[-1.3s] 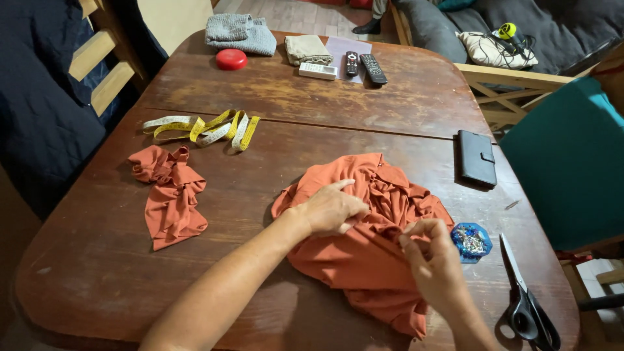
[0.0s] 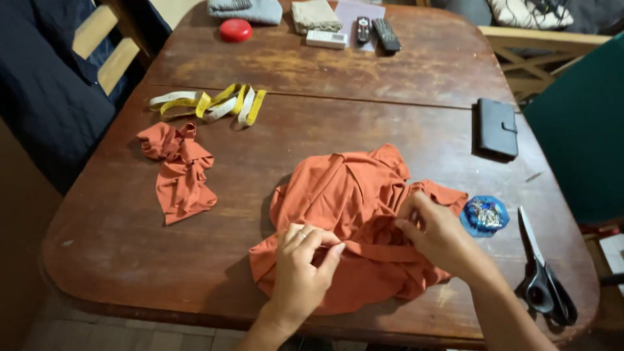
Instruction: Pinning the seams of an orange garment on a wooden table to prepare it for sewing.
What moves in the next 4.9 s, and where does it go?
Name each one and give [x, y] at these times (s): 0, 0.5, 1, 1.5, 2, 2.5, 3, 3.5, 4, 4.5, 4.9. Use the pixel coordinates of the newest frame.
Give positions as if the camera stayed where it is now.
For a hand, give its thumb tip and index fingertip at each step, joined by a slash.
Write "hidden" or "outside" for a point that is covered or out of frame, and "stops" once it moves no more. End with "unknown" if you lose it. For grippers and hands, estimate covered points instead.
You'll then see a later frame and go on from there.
left hand: [343, 244]/[335, 247] [365, 280]/[358, 280] [372, 292]/[368, 287] [378, 281]/[372, 282] [376, 278]/[371, 280] [374, 278]/[371, 277] [371, 275]/[369, 274] [369, 270]/[368, 269] [362, 283]/[361, 266] [364, 290]/[367, 286] [362, 288]/[357, 280]
right hand: [400, 224]/[404, 223] [375, 242]/[386, 240] [394, 275]/[405, 268] [391, 277]/[405, 264] [388, 277]/[402, 265] [389, 278]/[400, 266] [380, 288]/[398, 267] [379, 281]/[397, 267] [385, 277]/[402, 267] [387, 282]/[405, 281] [390, 280]/[408, 281]

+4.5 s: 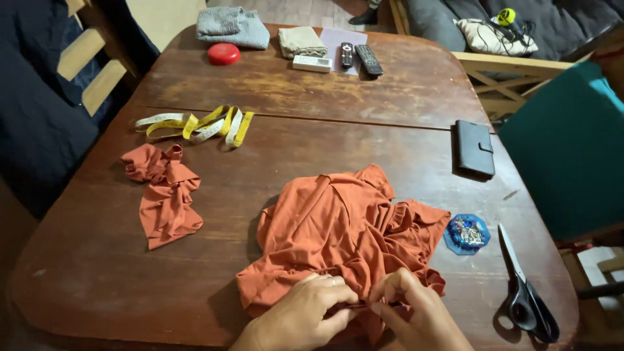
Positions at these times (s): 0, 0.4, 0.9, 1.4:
left hand: [353, 312]/[356, 308] [350, 311]/[346, 302] [353, 305]/[352, 297] [346, 291]/[341, 287]

